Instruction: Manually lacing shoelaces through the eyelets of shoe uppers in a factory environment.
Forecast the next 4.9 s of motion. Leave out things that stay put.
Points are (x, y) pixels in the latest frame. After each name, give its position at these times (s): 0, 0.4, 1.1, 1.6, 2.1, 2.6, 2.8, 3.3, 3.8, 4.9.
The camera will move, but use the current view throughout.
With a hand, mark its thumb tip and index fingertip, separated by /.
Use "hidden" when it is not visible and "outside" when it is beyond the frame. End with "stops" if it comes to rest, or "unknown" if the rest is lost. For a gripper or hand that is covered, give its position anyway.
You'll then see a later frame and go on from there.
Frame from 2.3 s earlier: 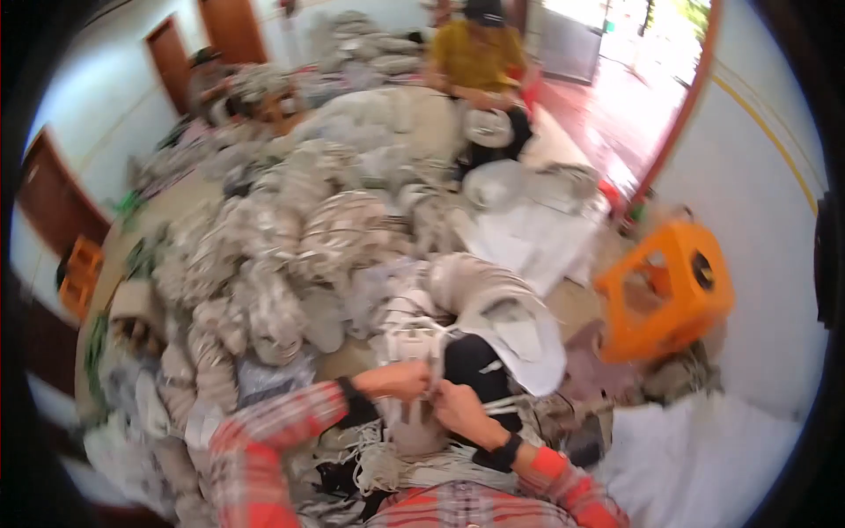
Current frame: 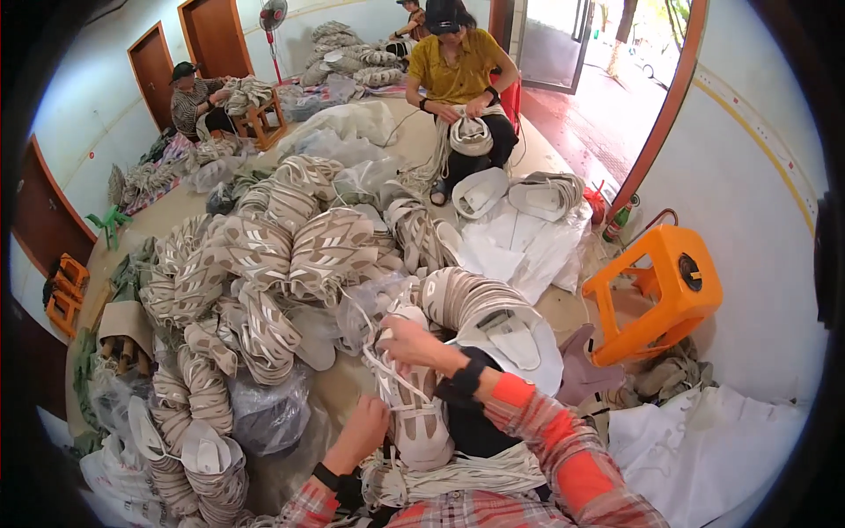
flat cream shoelace: (396, 376) (354, 417) (318, 428) (254, 505) (402, 411) (412, 407) (411, 410) (410, 404) hidden (414, 403)
left hand: (387, 412)/(383, 408) (331, 425)/(336, 426) (240, 495)/(243, 498) (172, 428)/(178, 427) (395, 414)/(393, 412) (411, 421)/(405, 417) (405, 416)/(401, 414) (407, 409)/(403, 411) (404, 414)/(403, 425) (367, 438)/(374, 443)
right hand: (384, 341)/(384, 334) (364, 400)/(366, 400) (442, 313)/(443, 325) outside (416, 401)/(411, 399) (417, 407)/(407, 405) (417, 409)/(408, 407) (419, 404)/(409, 401) (400, 388)/(403, 390) (503, 276)/(501, 273)

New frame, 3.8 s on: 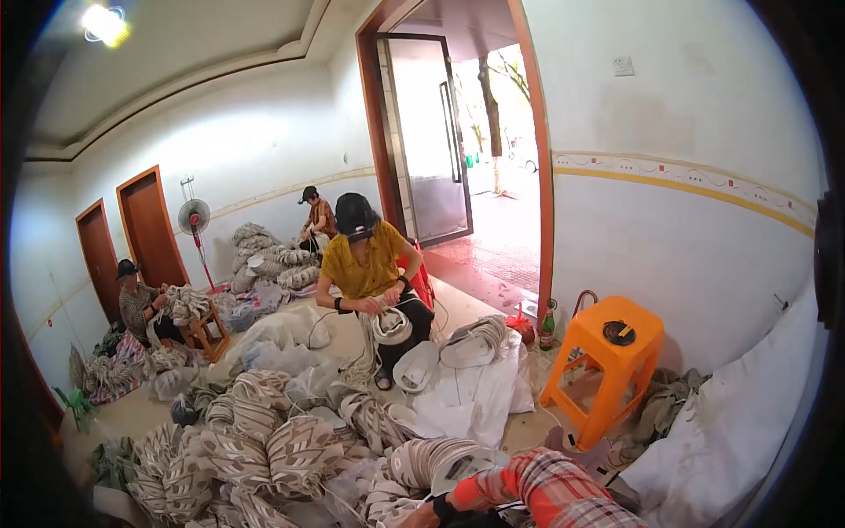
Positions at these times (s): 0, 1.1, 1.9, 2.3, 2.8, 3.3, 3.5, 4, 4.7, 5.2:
flat cream shoelace: hidden outside (517, 489) (510, 480) (499, 494) outside outside outside outside outside
right hand: outside (441, 433)/(439, 432) (643, 327)/(643, 331) (614, 329)/(611, 328) (624, 346)/(622, 342) outside (429, 509)/(431, 511) outside outside outside

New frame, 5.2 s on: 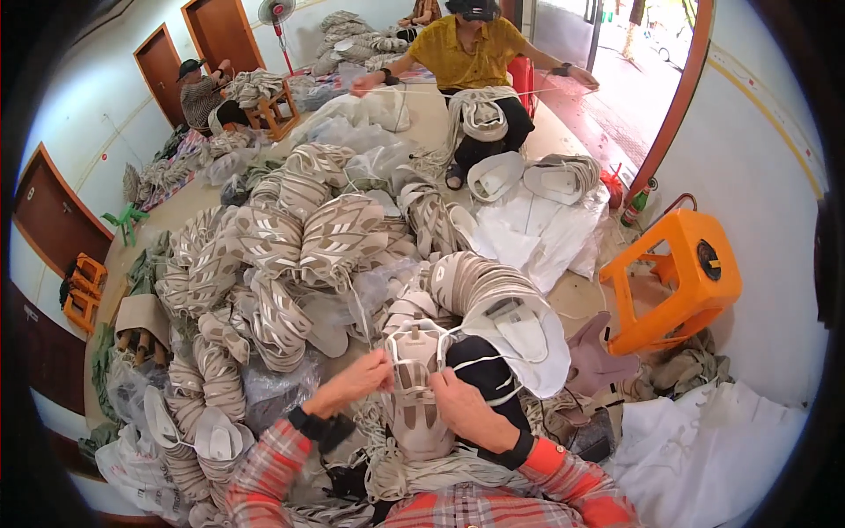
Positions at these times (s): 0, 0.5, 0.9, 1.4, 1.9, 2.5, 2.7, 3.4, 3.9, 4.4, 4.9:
flat cream shoelace: (412, 375) (403, 374) (293, 370) (243, 350) (367, 426) (399, 386) (400, 394) (399, 376) (509, 364) (440, 377) (434, 372)
left hand: (387, 366)/(384, 370) (353, 364)/(361, 366) (120, 331)/(123, 322) (51, 271)/(53, 267) (326, 352)/(332, 352) (390, 384)/(385, 386) (389, 384)/(388, 395) (307, 376)/(310, 346) (390, 392)/(392, 380) (431, 366)/(430, 364) (427, 372)/(429, 367)
right hand: (440, 401)/(436, 389) (441, 379)/(453, 377) (440, 429)/(443, 422) (402, 385)/(403, 381) (361, 463)/(357, 456) (409, 382)/(400, 377) (408, 382)/(400, 379) (560, 299)/(552, 301) (684, 302)/(682, 300) (456, 378)/(454, 373) (447, 379)/(448, 373)

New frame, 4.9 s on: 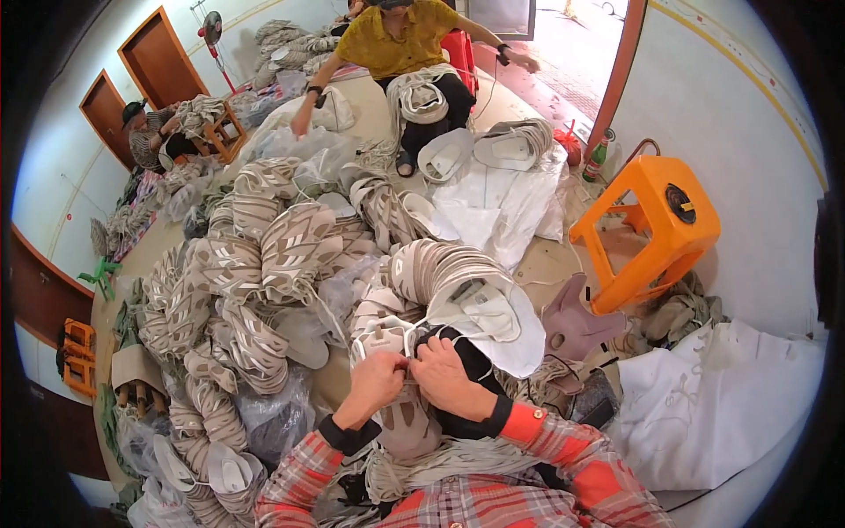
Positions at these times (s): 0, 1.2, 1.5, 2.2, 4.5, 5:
beige shoe upper: (400, 392) (391, 394) (301, 431) (393, 390) (399, 386) (399, 395)
flat cream shoelace: (407, 370) (247, 375) (341, 395) (397, 378) (367, 404) (402, 348)
left hand: (400, 370)/(402, 365) (69, 367)/(67, 359) (227, 305)/(237, 283) (380, 342)/(381, 327) (397, 367)/(389, 349) (387, 354)/(376, 349)
right hand: (421, 374)/(421, 368) (378, 358)/(379, 356) (148, 270)/(158, 262) (413, 361)/(411, 355) outside (442, 376)/(440, 372)

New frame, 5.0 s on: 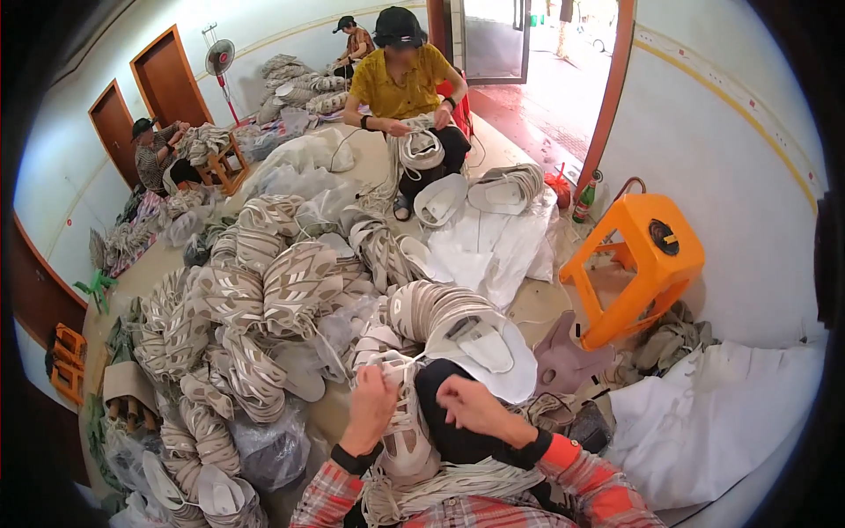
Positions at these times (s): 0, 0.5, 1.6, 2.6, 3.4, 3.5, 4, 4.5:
flat cream shoelace: (403, 376) (384, 398) (296, 420) (375, 407) (376, 403) (376, 402) (373, 391) (482, 357)
left hand: (389, 381)/(378, 376) (376, 394)/(368, 389) (217, 439)/(218, 438) (347, 399)/(352, 399) (369, 401)/(364, 409) (372, 401)/(369, 410) (313, 401)/(325, 397) (378, 387)/(382, 375)
right hand: (441, 401)/(438, 398) (402, 408)/(403, 406) (359, 401)/(373, 407) (387, 411)/(387, 408) (382, 394)/(379, 398) (383, 396)/(384, 399) (437, 316)/(435, 320) (621, 298)/(620, 298)

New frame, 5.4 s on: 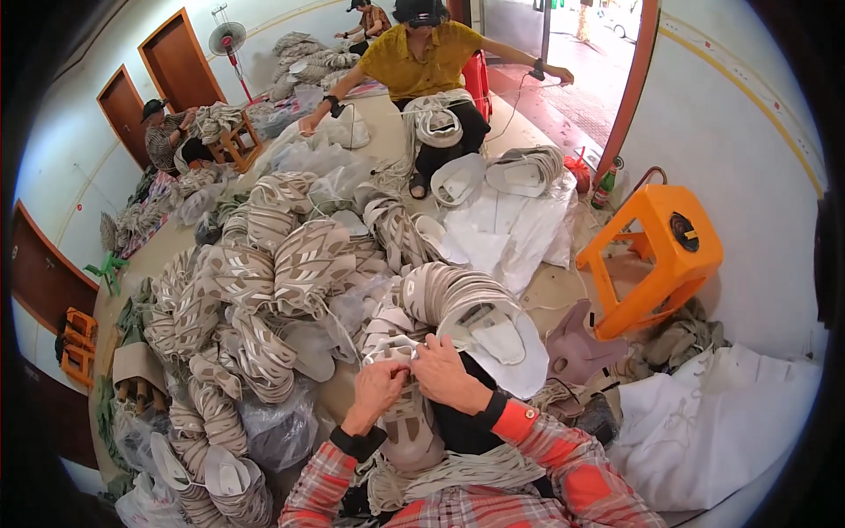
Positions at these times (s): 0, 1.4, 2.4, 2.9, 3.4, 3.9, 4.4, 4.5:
flat cream shoelace: (409, 370) (398, 379) (332, 377) (384, 379) (379, 372) (401, 376) (406, 375) (407, 374)
left hand: (406, 371)/(406, 366) (355, 367)/(357, 377) (208, 299)/(215, 301) (368, 373)/(368, 377) (372, 375)/(367, 376) (357, 366)/(366, 374) (351, 386)/(353, 383) (354, 382)/(355, 379)
right hand: (424, 376)/(422, 367) (422, 370)/(426, 371) (361, 393)/(359, 385) (398, 363)/(395, 357) (386, 369)/(385, 365) (439, 324)/(438, 321) (471, 304)/(460, 305) (477, 306)/(466, 305)

